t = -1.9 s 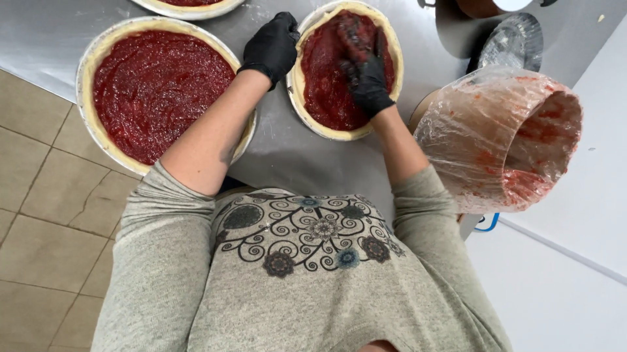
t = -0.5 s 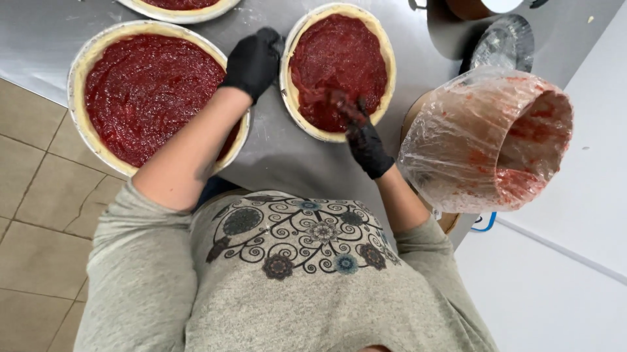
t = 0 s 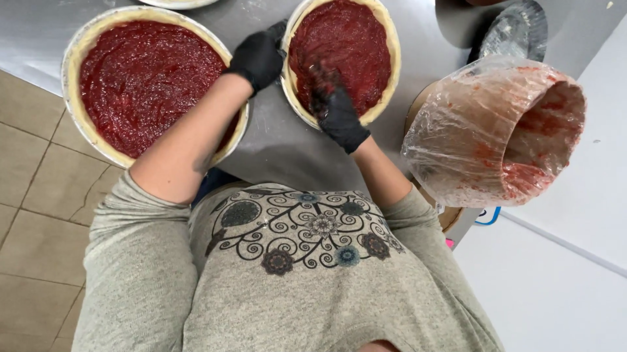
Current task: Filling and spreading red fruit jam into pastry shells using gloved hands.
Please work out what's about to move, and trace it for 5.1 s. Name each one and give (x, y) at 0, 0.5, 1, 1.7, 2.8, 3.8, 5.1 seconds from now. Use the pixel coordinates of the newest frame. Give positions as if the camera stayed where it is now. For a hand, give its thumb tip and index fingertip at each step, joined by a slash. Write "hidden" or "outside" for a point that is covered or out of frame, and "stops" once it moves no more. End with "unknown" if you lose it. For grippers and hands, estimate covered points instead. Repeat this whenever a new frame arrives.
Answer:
small pastry-lined tart pan with jam: (340, 59) (343, 66) (344, 74) (345, 66) (343, 68) (342, 68) (346, 72)
left hand: (284, 51)/(290, 23) (302, 21)/(311, 5) (287, 25)/(296, 13) (289, 45)/(297, 21) (291, 45)/(300, 24) (290, 48)/(298, 25) (295, 49)/(302, 29)
right hand: (321, 95)/(314, 62) (329, 90)/(320, 68) (349, 48)/(340, 24) (336, 93)/(321, 76) (312, 86)/(309, 54) (369, 58)/(365, 37) (341, 60)/(334, 39)

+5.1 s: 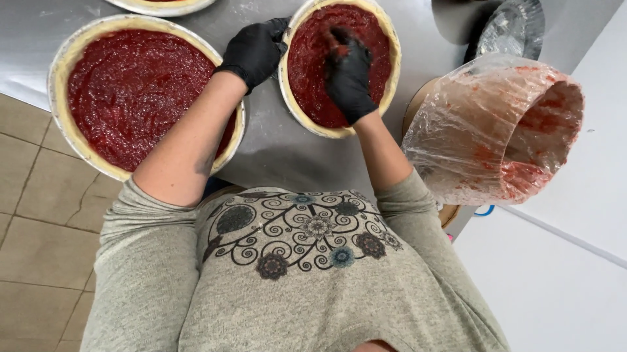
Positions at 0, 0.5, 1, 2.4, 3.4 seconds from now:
small pastry-lined tart pan with jam: (339, 65) (341, 66) (349, 64) (352, 66) (344, 67)
left hand: (285, 43)/(292, 21) (286, 41)/(291, 23) (287, 45)/(292, 26) (278, 37)/(277, 35) (277, 44)/(278, 40)
right hand: (333, 53)/(324, 31) (348, 111)/(330, 97) (347, 39)/(337, 19) (351, 118)/(340, 109) (327, 102)/(307, 78)

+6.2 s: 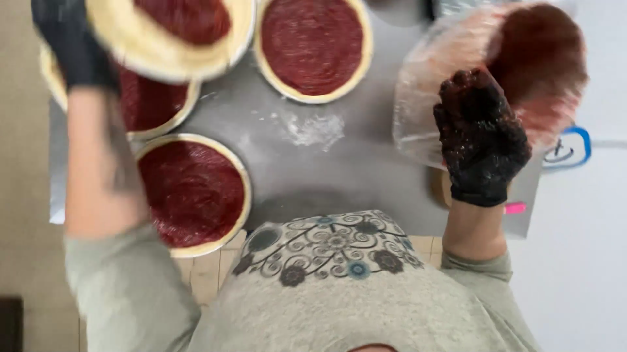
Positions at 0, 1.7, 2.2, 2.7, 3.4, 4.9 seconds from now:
small pastry-lined tart pan with jam: hidden (267, 153) (267, 153) (267, 153) (307, 149) (293, 153)
right hand: (520, 100)/(492, 70) (485, 35)/(471, 38) unknown

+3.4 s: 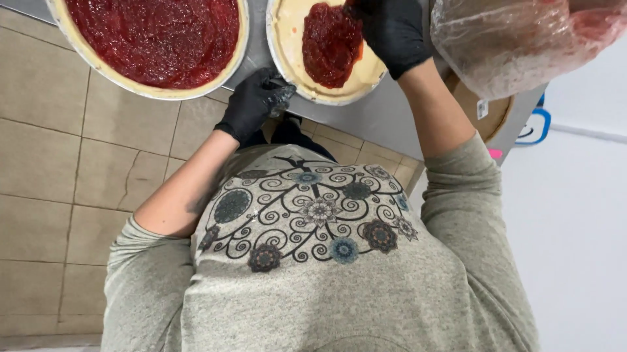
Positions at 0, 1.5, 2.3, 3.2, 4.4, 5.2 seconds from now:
small pastry-lined tart pan with jam: (329, 39) (305, 42) (306, 41) (304, 36) (310, 37) (307, 32)
left hand: (288, 89)/(282, 74) (265, 74)/(259, 73) (264, 73)/(259, 74) (266, 73)/(259, 73) (268, 75)/(265, 73) (267, 73)/(264, 70)
right hand: (359, 12)/(349, 3) (350, 52)/(348, 18) (307, 76)/(311, 17) (312, 62)/(320, 23) (295, 91)/(279, 31) (280, 67)/(285, 27)

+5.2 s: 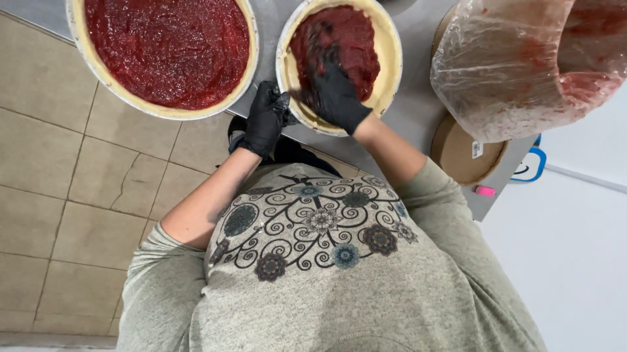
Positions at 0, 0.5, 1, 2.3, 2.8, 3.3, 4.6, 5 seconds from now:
small pastry-lined tart pan with jam: (339, 64) (339, 67) (342, 72) (338, 68) (341, 68) (322, 56) (338, 67) (336, 68)
left hand: (289, 94)/(286, 91) (288, 93)/(284, 90) (283, 65)/(283, 42) (279, 71)/(278, 62) (276, 77)/(276, 63) (372, 122)/(369, 91) (281, 104)/(276, 84) (288, 95)/(283, 93)
right hand: (301, 90)/(309, 55) (316, 105)/(321, 65) (329, 123)/(315, 95) (321, 106)/(318, 70) (382, 72)/(363, 51) (407, 47)/(354, 31) (327, 109)/(311, 74) (341, 70)/(338, 27)

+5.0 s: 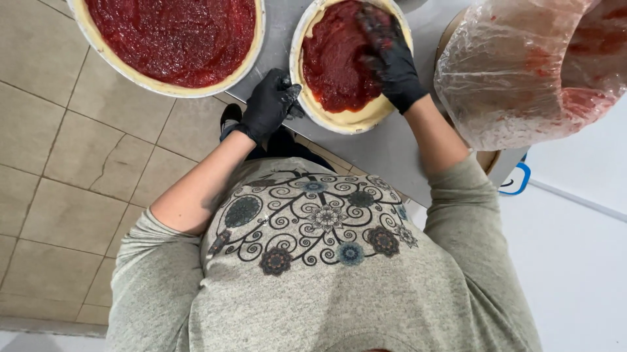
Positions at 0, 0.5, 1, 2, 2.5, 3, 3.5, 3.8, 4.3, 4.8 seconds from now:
left hand: (299, 86)/(294, 83) (300, 86)/(295, 87) (299, 89)/(295, 84) (300, 87)/(293, 86) (299, 86)/(293, 85) (301, 88)/(294, 86) (301, 88)/(295, 86) (297, 87)/(294, 83) (282, 72)/(283, 59) (300, 91)/(285, 49)
right hand: (355, 65)/(356, 20) (320, 105)/(312, 57) (341, 56)/(340, 34) (317, 91)/(315, 68) (316, 90)/(310, 60) (323, 54)/(322, 35) (357, 49)/(349, 27) (330, 66)/(332, 28) (364, 106)/(376, 77) (358, 73)/(351, 50)

